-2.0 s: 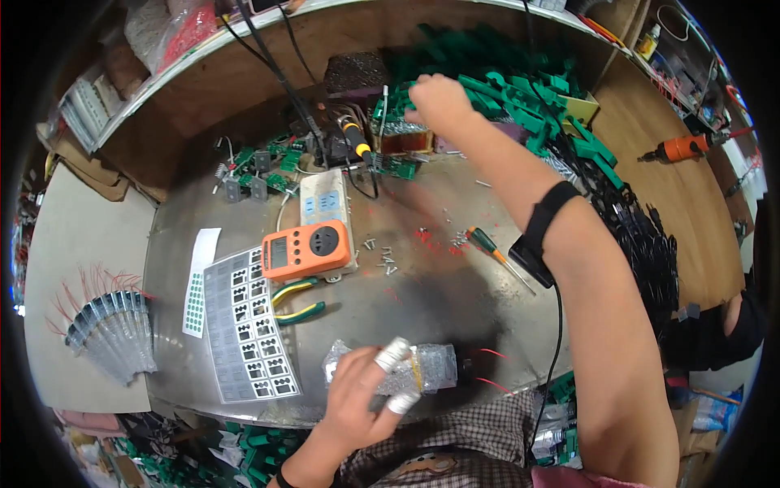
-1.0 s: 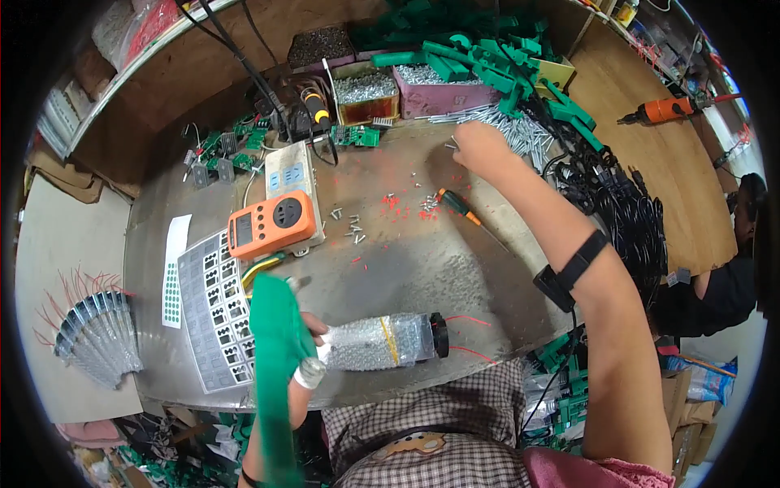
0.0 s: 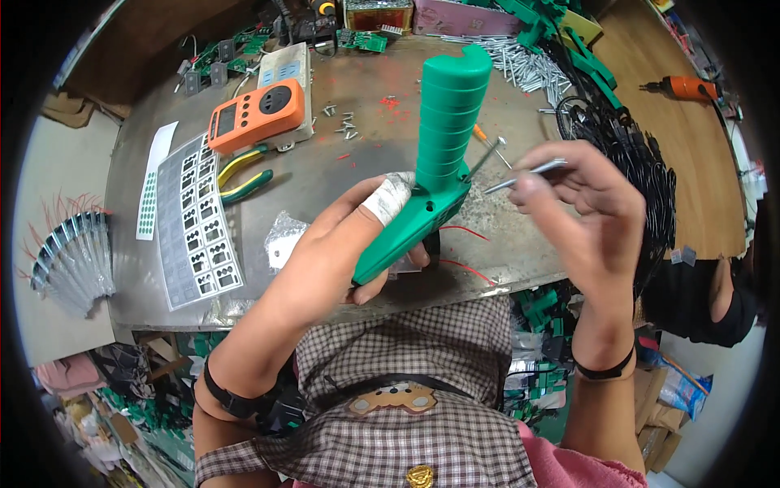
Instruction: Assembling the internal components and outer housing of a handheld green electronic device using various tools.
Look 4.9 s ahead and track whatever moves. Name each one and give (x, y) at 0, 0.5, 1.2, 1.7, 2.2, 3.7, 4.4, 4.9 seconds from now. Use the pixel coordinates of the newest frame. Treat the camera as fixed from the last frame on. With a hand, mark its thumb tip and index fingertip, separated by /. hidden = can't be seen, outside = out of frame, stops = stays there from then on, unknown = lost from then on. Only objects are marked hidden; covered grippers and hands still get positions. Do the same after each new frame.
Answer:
green plastic handle housing: (436, 183) (446, 203) (498, 227) (467, 221) (460, 217) (463, 223) (460, 225) (445, 227)
bubble-wrapped heating blade with red wires: (292, 244) (292, 244) (387, 257) (386, 260) (377, 263) (372, 267) (363, 268) (370, 267)
long silver screw: (485, 159) (473, 206) (453, 227) (423, 229) hidden hidden hidden hidden
long silver screw: (524, 177) (433, 222) (454, 266) (430, 265) (427, 264) hidden hidden hidden
dark green electric screwdriver: hidden hidden (579, 184) (579, 184) (579, 184) (570, 212) (561, 220) (578, 196)
left hand: (393, 187)/(411, 190) (383, 164)/(409, 185) (424, 293)/(434, 211) (418, 290)/(421, 204) (403, 281)/(413, 210) (459, 183)/(454, 183) (458, 180)/(455, 177) (444, 144)/(442, 157)
right hand: (519, 181)/(517, 164) (525, 219)/(549, 156) (531, 241)/(507, 213) (504, 226)/(481, 203) (498, 223)/(477, 201) (652, 197)/(632, 177) (637, 199)/(618, 186) (654, 183)/(633, 158)

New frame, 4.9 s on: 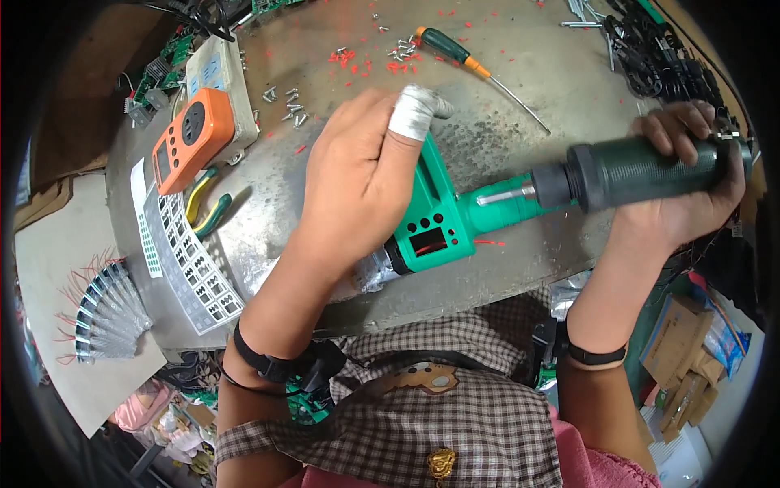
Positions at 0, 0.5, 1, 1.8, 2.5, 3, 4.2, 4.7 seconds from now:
green plastic handle housing: (446, 210) (452, 225) (459, 223) (432, 200) (432, 200) (429, 207) (427, 212) (425, 213)
bubble-wrapped heating blade with red wires: (363, 271) (299, 276) (310, 268) (341, 251) (341, 251) (335, 266) stops
dark green electric screwdriver: (634, 171) (583, 150) (566, 154) (659, 238) stops
orange pneumatic screwdriver: hidden hidden hidden hidden hidden (640, 154) (612, 156) (618, 159)
left hand: (412, 106)/(424, 116) (431, 132)/(418, 118) (433, 132)/(421, 118) (327, 120)/(353, 107) (338, 205)/(328, 153) (382, 289)/(363, 214) (395, 290)/(360, 217) (396, 289)/(359, 216)
right hand: (737, 167)/(709, 117) (706, 133)/(678, 115) (684, 112)/(647, 81) unknown

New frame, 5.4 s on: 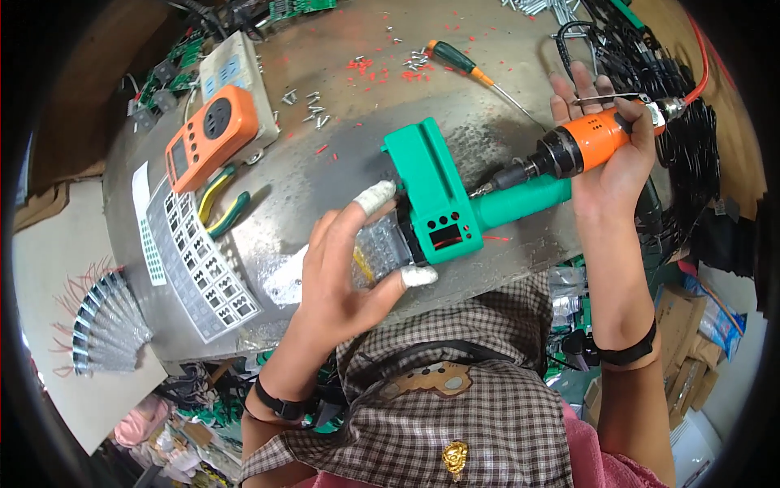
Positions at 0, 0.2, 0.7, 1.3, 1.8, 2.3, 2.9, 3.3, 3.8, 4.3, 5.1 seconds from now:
green plastic handle housing: (448, 201) (450, 196) (466, 178) (457, 207) (457, 207) (457, 207) (457, 207) (457, 207) (457, 207) (457, 207) (438, 219)
bubble-wrapped heating blade with red wires: (363, 256) (362, 250) (342, 249) (356, 266) (356, 266) (356, 266) (356, 266) (356, 266) (356, 266) (356, 266) (306, 273)
orange pneumatic screwdriver: (591, 140) (587, 134) (704, 133) (644, 122) (645, 128) stops
white sheet of green dot stickers: (146, 226) (146, 226) (146, 226) (139, 193) (99, 152) (272, 209) (322, 69) (304, 82) (308, 87) (132, 171) (166, 199)
left hand: (415, 270)/(377, 190) (419, 267)/(371, 183) (414, 261)/(376, 199) (155, 194)/(128, 196) (120, 202)/(103, 166) (266, 224)/(192, 134) (309, 149)/(230, 93) (298, 148)/(217, 113) (296, 143)/(224, 104) (121, 210)/(79, 227) (440, 319)/(456, 262)
right hand: (624, 97)/(601, 83) (619, 96)/(597, 85) (717, 119)/(695, 96) (643, 90)/(647, 72) (338, 154)/outside (311, 156)/(293, 92) (496, 223)/(502, 215) (492, 231)/(494, 214) (510, 240)/(493, 227) (546, 274)/(511, 266) (378, 80)/(363, 63)

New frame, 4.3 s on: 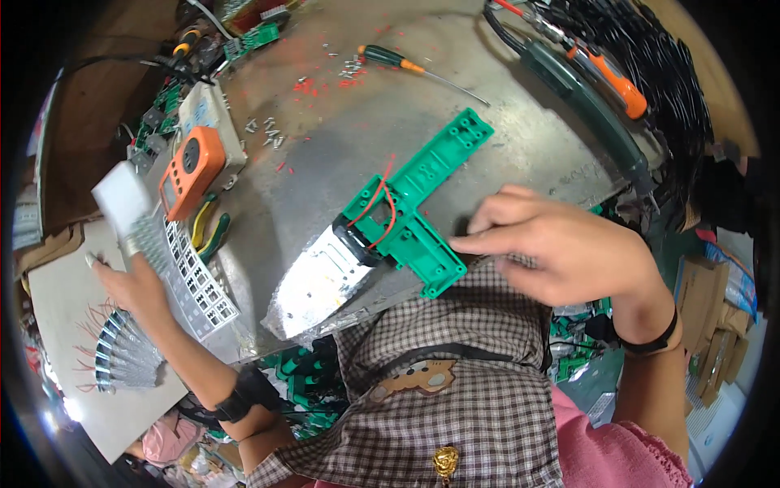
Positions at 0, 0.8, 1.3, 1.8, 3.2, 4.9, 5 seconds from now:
green plastic handle housing: (408, 205) (386, 216) (345, 181) (345, 181) (357, 218) (382, 251) (381, 253)
bubble-wrapped heating blade with red wires: (323, 281) (278, 284) (257, 263) (257, 263) (287, 253) (260, 285) (252, 288)
white sheet of green dot stickers: (132, 213) (164, 240) stops
green circuit board with heat sink and probe: (256, 38) (256, 38) (330, 28) (445, 148) (474, 209) (420, 227) (425, 226)
left hand: (127, 248)/(91, 265) (404, 315)/(398, 254) (261, 214)/(167, 172) (342, 261)/(361, 236) (256, 258)/(277, 203) (359, 249)/(338, 191) (341, 228)/(322, 166)
right hand: (512, 255)/(468, 251) (314, 99)/(303, 87) (300, 44)/(282, 37) (382, 201)/(372, 175) (415, 215)/(430, 198) (371, 193)/(371, 187) (380, 194)/(381, 183)

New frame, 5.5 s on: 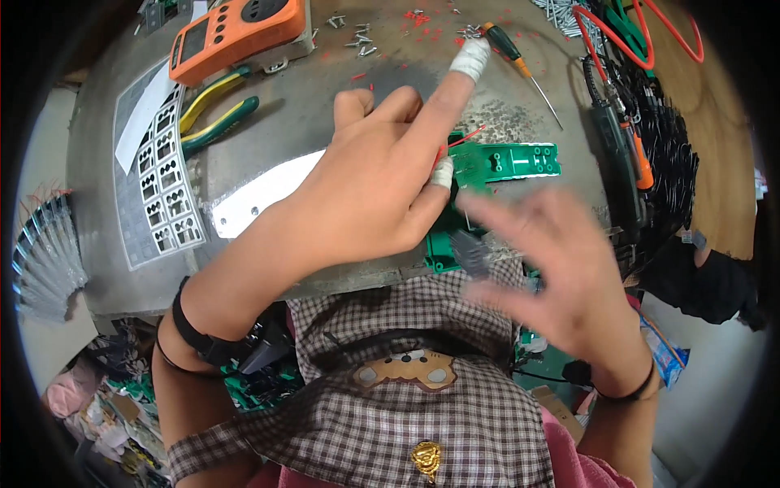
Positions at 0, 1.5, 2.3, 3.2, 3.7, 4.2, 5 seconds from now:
green plastic handle housing: (469, 171) (462, 178) (431, 164) (462, 170) (461, 182) (472, 176) (459, 184)
bubble-wrapped heating blade with red wires: (286, 193) (285, 194) (305, 196) (260, 193) (263, 192) (263, 192) (274, 186)
dark green electric screwdriver: (617, 165) (617, 165) (617, 165) (655, 112) (627, 216) outside (647, 34)
green circuit board with heat sink and probe: (461, 220) (443, 210) hidden (438, 228) (440, 235) (446, 232) (441, 218)
left hand: (416, 179)/(472, 64) (409, 158)/(416, 103) (463, 131)/(439, 88) (426, 183)/(457, 122) (429, 198)/(456, 133) (447, 194)/(468, 126) (420, 98)/(425, 55)
right hand: (488, 268)/(477, 199) (453, 125)/(459, 111) (444, 154)/(448, 119) (659, 105)/(629, 58) (616, 261)/(613, 215) unknown

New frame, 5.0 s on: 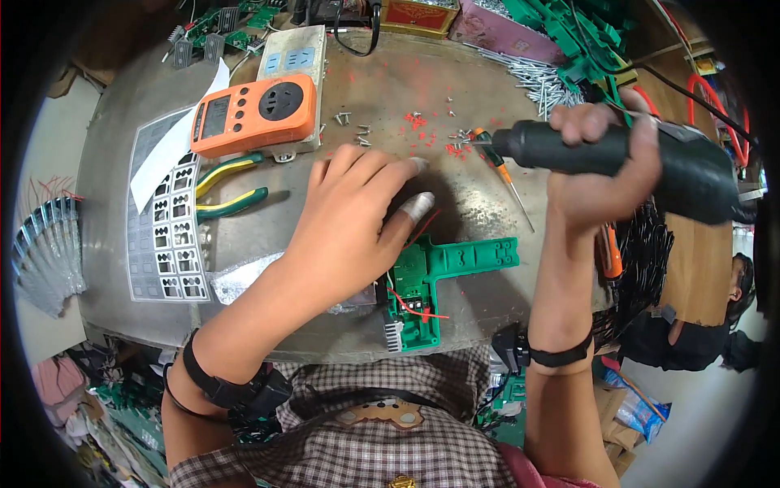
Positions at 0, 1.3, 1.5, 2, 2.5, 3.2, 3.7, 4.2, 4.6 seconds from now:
green plastic handle housing: (433, 271) (433, 271) (433, 271) (433, 271) (449, 252) (462, 271) (454, 265) (459, 251) (448, 263)
dark green electric screwdriver: (615, 159) (619, 286) (616, 306) (596, 338) (614, 334) (448, 335) (563, 359) (604, 358) (502, 356)
left hand: (402, 210)/(411, 171) (438, 249)/(446, 243) (439, 265)/(446, 256) (426, 288)/(460, 278) (399, 314)/(409, 292) (393, 273)/(428, 250) (401, 266)/(433, 252) (428, 303)/(453, 277) (399, 270)/(416, 256)
right hand: (652, 129)/(616, 82) (727, 373)/(737, 276) (727, 388)/(738, 292) (705, 428)/(729, 344) (716, 406)/(727, 338) (541, 433)/(513, 351) (666, 468)/(700, 373) (689, 397)/(661, 244) (648, 434)/(596, 384)

